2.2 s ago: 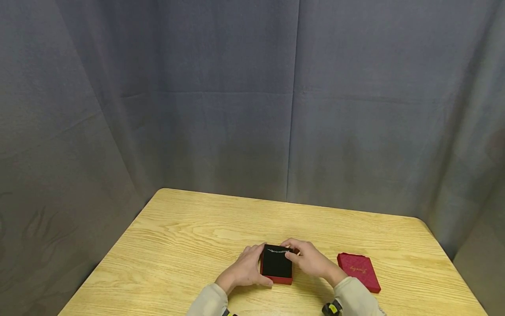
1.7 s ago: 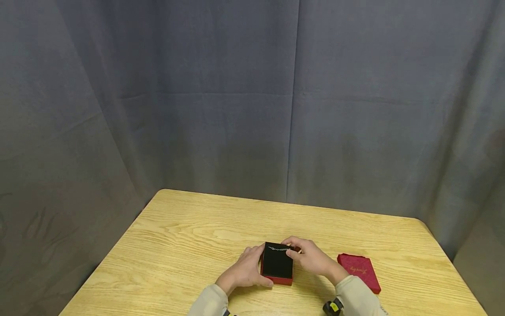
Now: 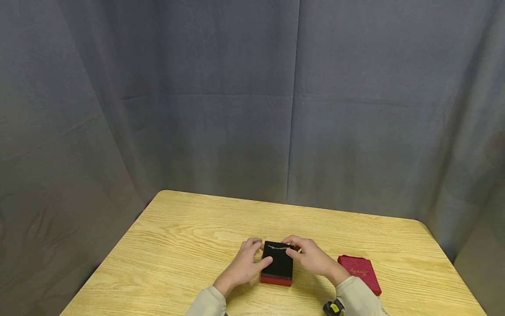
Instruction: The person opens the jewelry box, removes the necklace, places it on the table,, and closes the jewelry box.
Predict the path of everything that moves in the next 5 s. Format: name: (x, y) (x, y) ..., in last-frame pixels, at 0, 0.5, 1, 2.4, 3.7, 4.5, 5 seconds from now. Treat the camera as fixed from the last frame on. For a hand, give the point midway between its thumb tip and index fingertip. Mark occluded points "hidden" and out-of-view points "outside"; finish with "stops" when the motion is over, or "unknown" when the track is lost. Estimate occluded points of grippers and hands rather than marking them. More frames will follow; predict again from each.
silver necklace: (279, 248) (278, 247) (278, 247) (281, 243) (284, 243) (288, 242) (294, 241)
right hand: (282, 242) (282, 241) (284, 240) (288, 238) (292, 233) (300, 236) (306, 231)

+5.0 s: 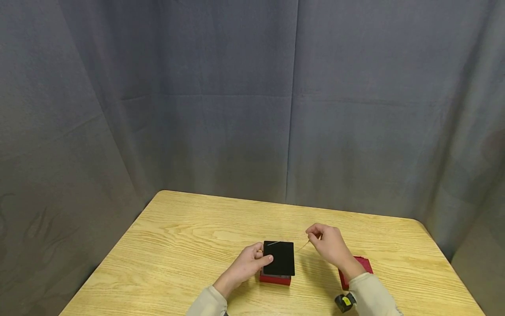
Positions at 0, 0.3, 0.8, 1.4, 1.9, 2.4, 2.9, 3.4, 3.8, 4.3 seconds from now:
black foam insert: (279, 258) (279, 258) (277, 258) (277, 258) (276, 259) (275, 258) (277, 262) (279, 266) stops
silver necklace: (293, 241) (297, 238) (299, 237) (302, 234) (304, 233) (307, 233) (308, 233) (312, 234) (313, 234) (316, 233)
right hand: (305, 230) (310, 226) (317, 221) (324, 217) (328, 217) (333, 215) (335, 214) (337, 218) stops

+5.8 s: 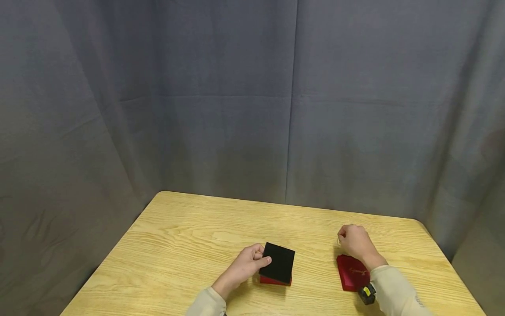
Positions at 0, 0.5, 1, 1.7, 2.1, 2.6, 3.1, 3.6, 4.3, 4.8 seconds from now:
silver necklace: (339, 241) (357, 240) (354, 242) (351, 242) stops
right hand: (336, 233) (323, 240) (319, 246) (313, 246) (301, 240) (293, 240) (286, 242) stops

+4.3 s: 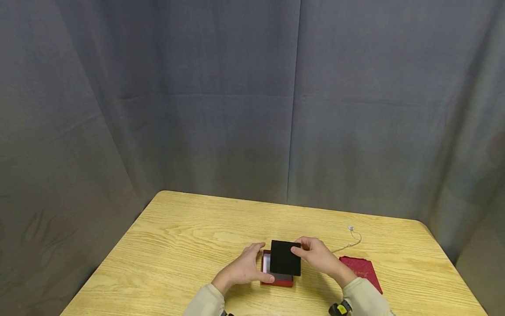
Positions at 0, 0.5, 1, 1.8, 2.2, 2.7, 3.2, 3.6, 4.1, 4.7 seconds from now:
black foam insert: (286, 257) (284, 259) (283, 261) (282, 263) stops
right hand: (290, 244) (288, 243) (287, 246) (286, 246) (284, 247) (281, 248) (282, 251) (283, 253) (283, 255) (282, 258)

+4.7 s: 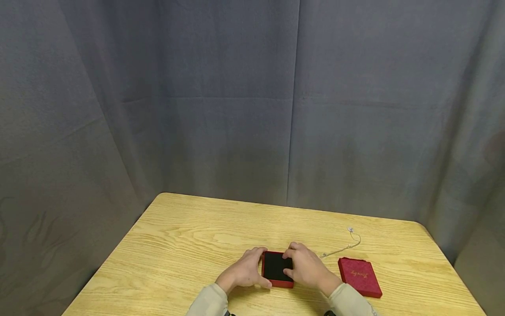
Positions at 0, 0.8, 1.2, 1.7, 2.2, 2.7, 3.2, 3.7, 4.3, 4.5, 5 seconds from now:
right hand: (282, 259) (279, 262) (279, 262) (280, 260) (288, 253) (311, 251) (331, 255) (346, 261) (354, 267) (355, 271) (356, 271)

